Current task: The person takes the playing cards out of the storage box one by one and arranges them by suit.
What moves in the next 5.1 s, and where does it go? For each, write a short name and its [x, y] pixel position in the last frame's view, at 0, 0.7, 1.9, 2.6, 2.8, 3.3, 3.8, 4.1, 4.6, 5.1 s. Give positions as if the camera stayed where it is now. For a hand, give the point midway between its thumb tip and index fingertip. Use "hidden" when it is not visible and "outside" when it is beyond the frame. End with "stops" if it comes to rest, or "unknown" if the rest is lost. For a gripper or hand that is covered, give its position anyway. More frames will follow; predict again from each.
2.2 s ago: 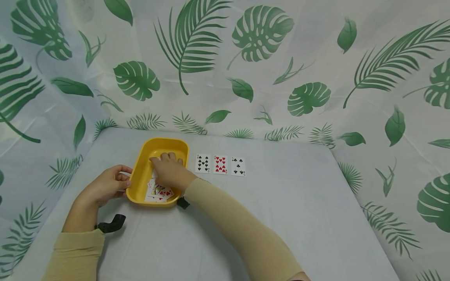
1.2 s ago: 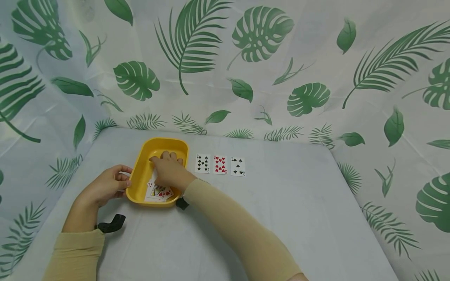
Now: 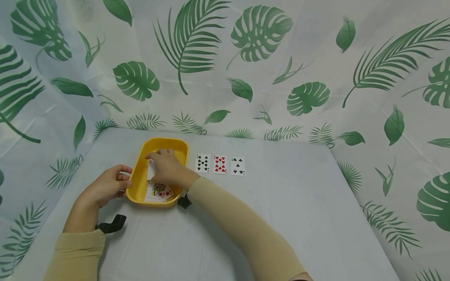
three of diamonds card: [153, 169] [159, 169] [195, 168] [216, 166] [221, 167] [232, 165] [245, 166] [251, 168] stops
right hand: [156, 170] [161, 169] [198, 166] [220, 165] [225, 165] [235, 163] [248, 165] [254, 166] stops

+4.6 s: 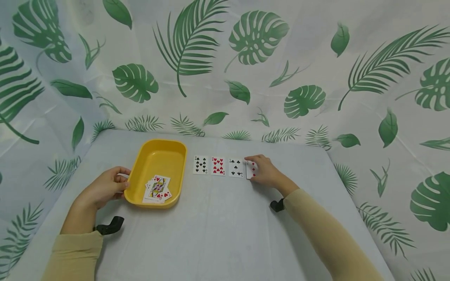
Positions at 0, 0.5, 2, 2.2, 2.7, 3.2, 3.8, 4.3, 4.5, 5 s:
right hand: [255, 168] [254, 168] [216, 167] [207, 169] [186, 174] [162, 181] [153, 185] [156, 188] [157, 188] [157, 183]

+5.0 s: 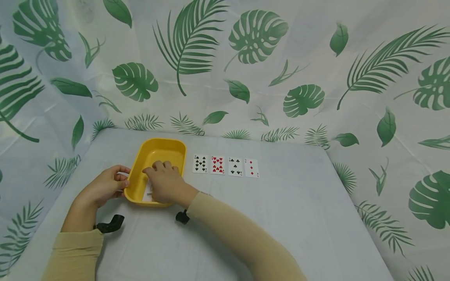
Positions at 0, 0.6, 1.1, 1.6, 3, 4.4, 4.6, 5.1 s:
queen of hearts card: [151, 185] [151, 183] [152, 181] [157, 179] [181, 175] [208, 179] [212, 180] [219, 184]
right hand: [157, 182] [154, 183] [154, 181] [159, 178] [183, 174] [211, 177] [214, 178] [222, 182]

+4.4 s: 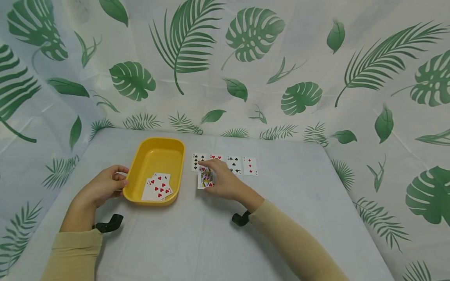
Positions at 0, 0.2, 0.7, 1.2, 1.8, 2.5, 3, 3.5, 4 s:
queen of hearts card: [206, 177] [210, 179] [217, 182] stops
right hand: [209, 176] [213, 177] [220, 180] [221, 184] [219, 184] [219, 178] [206, 177] [186, 178] [170, 180]

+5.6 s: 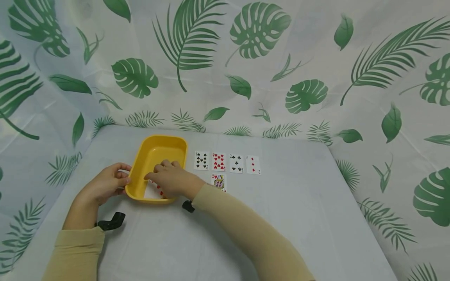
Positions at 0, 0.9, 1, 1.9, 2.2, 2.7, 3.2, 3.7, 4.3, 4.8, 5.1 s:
eight of hearts card: [158, 188] [156, 187] [156, 186] [156, 179] [156, 176] [164, 173] [179, 174] [197, 183] [215, 199] [218, 209] [218, 211]
right hand: [161, 187] [159, 186] [158, 185] [158, 178] [157, 175] [165, 172] [180, 174] [198, 181] [216, 196] [220, 206] [219, 208]

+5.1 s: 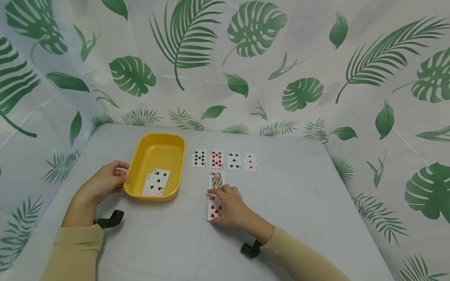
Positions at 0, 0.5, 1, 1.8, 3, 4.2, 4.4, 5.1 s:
five of spades card: [160, 182] [160, 182] [160, 182] [160, 182] [152, 183] [154, 173] [156, 172] [186, 169]
right hand: [217, 205] [218, 192] [193, 182] [156, 177] [158, 178] [156, 172] [159, 171] [188, 167]

